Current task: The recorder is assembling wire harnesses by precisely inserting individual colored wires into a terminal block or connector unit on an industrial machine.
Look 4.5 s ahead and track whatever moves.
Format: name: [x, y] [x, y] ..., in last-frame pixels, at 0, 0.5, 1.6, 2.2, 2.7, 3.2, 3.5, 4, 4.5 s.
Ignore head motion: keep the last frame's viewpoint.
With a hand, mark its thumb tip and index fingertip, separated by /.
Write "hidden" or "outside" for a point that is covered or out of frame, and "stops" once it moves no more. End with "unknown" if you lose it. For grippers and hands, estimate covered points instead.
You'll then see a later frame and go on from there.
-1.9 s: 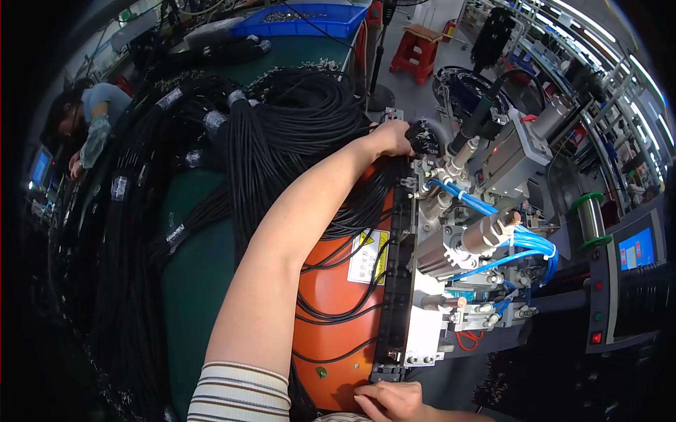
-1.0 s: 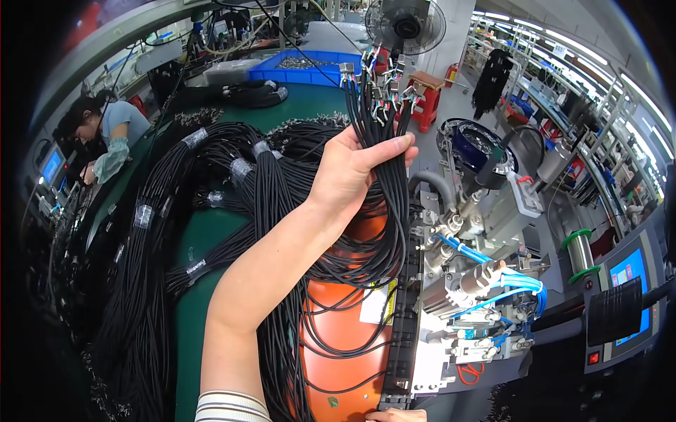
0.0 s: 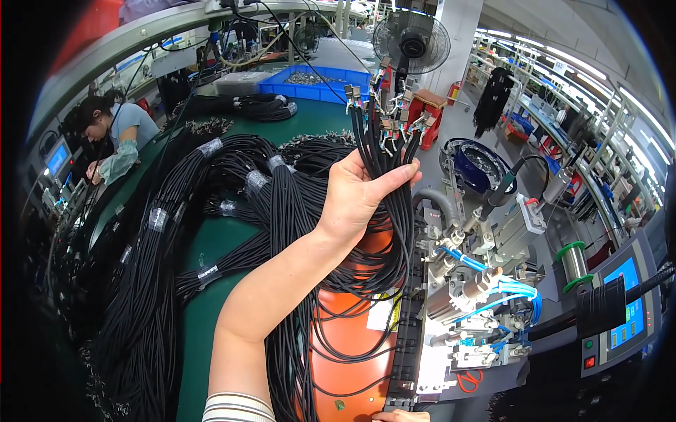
black cable bundle with metal connectors: [399, 211] [402, 215] [349, 211] [349, 211] [349, 211] [349, 211] [349, 211] hidden hidden
black cable bundle with colored wire ends: [288, 332] [288, 332] [291, 339] [288, 368] [288, 349] [313, 388] [357, 397] [355, 395] [367, 391]
left hand: [410, 170]/[406, 157] [413, 172]/[409, 157] [307, 355]/[275, 301] [305, 345]/[294, 320] [298, 318]/[280, 294] [307, 359]/[311, 354] [284, 374]/[273, 348] outside/[398, 408] [399, 407]/[402, 396]
right hand: [376, 421]/[379, 419] [377, 421]/[379, 418] outside/[279, 405] [281, 402]/[291, 368] [290, 394]/[301, 365] [312, 379]/[308, 378] [358, 392]/[349, 394] [452, 407]/outside [411, 400]/[412, 387]

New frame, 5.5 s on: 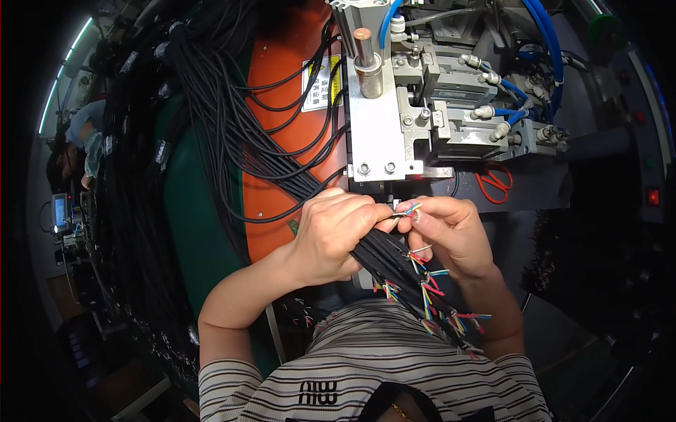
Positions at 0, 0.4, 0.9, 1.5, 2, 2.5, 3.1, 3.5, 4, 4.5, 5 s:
black cable bundle with colored wire ends: [315, 196] [313, 198] [311, 202] [308, 203] [310, 204] [311, 203] [295, 201] [287, 206] [292, 208] [304, 199] [310, 202]
left hand: [386, 232]/[384, 216] [392, 228]/[381, 225] [367, 236]/[389, 200] [375, 244]/[387, 203] [375, 237]/[397, 210] [375, 234]/[398, 205] [348, 234]/[367, 207] [349, 229]/[358, 202] [375, 243]/[371, 218] [370, 235]/[387, 209] [390, 240]/[394, 211]
right hand: [415, 211]/[399, 211] [412, 214]/[412, 212] [409, 211]/[413, 210] [409, 213]/[409, 209] [411, 215]/[408, 204] [408, 205]/[409, 195] [406, 204]/[409, 208] [400, 241]/[391, 214] [396, 244]/[388, 220] [411, 207]/[398, 202] [410, 214]/[403, 203]

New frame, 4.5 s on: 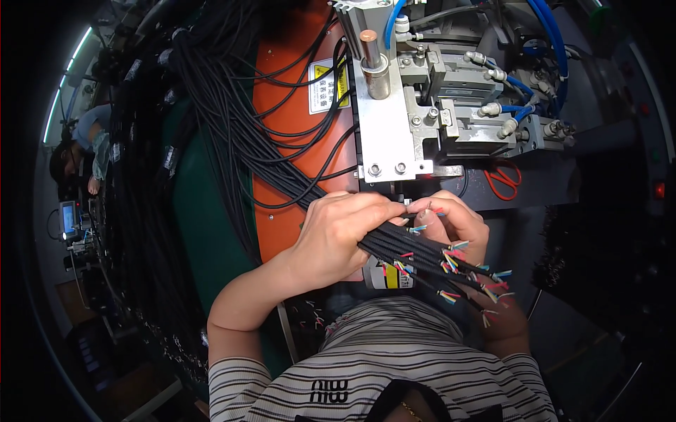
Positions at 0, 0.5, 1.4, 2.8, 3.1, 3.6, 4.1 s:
left hand: [382, 235]/[398, 208] [402, 239]/[405, 210] [402, 237]/[398, 212] [403, 232]/[397, 211] [404, 229]/[398, 213] [403, 230]/[397, 214] [396, 233]/[398, 215]
right hand: [421, 206]/[409, 201] [420, 213]/[413, 202] [433, 214]/[413, 208] [423, 215]/[414, 211] [417, 217]/[415, 211] [418, 216]/[414, 211] [425, 210]/[411, 209]

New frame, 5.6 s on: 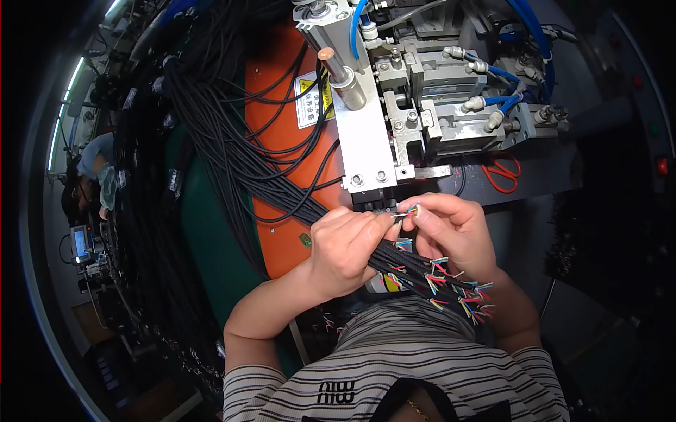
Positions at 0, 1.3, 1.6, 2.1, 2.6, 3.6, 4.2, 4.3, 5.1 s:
black cable bundle with colored wire ends: [317, 214] [315, 218] [312, 218] [311, 218] [311, 219] [290, 221] [308, 217] [311, 215] [315, 207]
left hand: [391, 238]/[390, 217] [389, 242]/[390, 214] [374, 242]/[387, 207] [370, 251]/[388, 213] [382, 256]/[391, 210] [350, 233]/[356, 209] [391, 236]/[386, 221] [397, 242]/[394, 226] [378, 265]/[382, 232]
right hand: [413, 217]/[400, 209] [411, 214]/[412, 208] [413, 211]/[414, 206] [416, 214]/[415, 211] [412, 213]/[413, 206] [412, 233]/[403, 209] [414, 212]/[403, 209] [412, 213]/[405, 209] [405, 228]/[390, 220]

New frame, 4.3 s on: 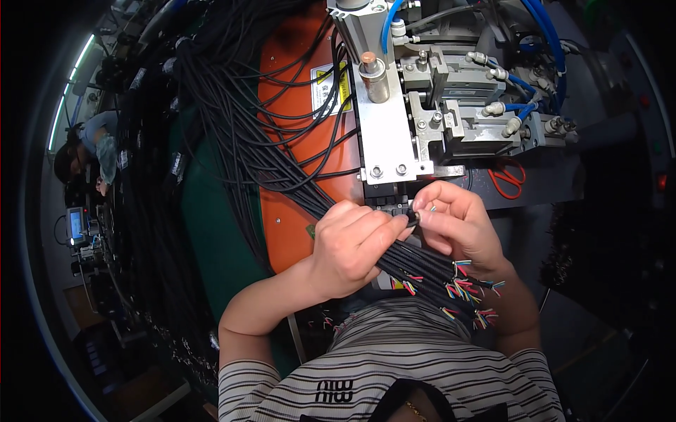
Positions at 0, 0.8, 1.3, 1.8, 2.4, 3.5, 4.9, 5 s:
black cable bundle with colored wire ends: [320, 207] [325, 198] [322, 197] [324, 206] [321, 211] [324, 209] [305, 221] [305, 220]
left hand: [405, 239]/[403, 222] [386, 261]/[391, 228] [382, 248]/[392, 223] [397, 248]/[393, 233] [394, 240]/[397, 209] [387, 236]/[411, 204] [377, 255]/[384, 221] [377, 253]/[385, 220]
right hand: [422, 211]/[415, 206] [415, 224]/[400, 215] [417, 224]/[404, 211] [418, 220]/[413, 213] [426, 211]/[426, 207] [423, 204]/[423, 199] [410, 228]/[401, 215] [416, 225]/[409, 209]

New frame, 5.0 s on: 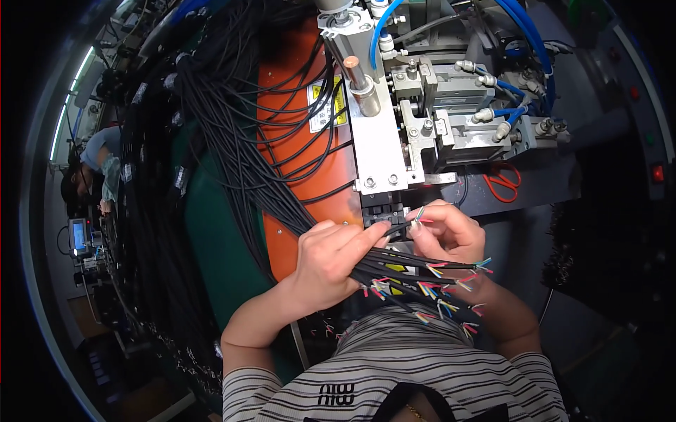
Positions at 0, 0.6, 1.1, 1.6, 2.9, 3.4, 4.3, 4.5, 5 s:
black cable bundle with colored wire ends: [305, 229] [321, 227] [319, 220] [319, 228] [321, 228] [318, 224] [293, 231] [305, 234] [319, 235]
left hand: [376, 260]/[383, 227] [392, 248]/[394, 223] [388, 268]/[392, 233] [390, 246]/[389, 237] [387, 252]/[408, 214] [381, 247]/[404, 211] [353, 264]/[366, 229] [372, 266]/[389, 226] [390, 253]/[399, 228]
right hand: [413, 231]/[406, 215] [418, 222]/[406, 220] [416, 227]/[401, 216] [416, 224]/[414, 218] [421, 214]/[419, 208] [417, 209]/[419, 208] [407, 230]/[399, 219] [405, 232]/[393, 225] [418, 226]/[412, 214]

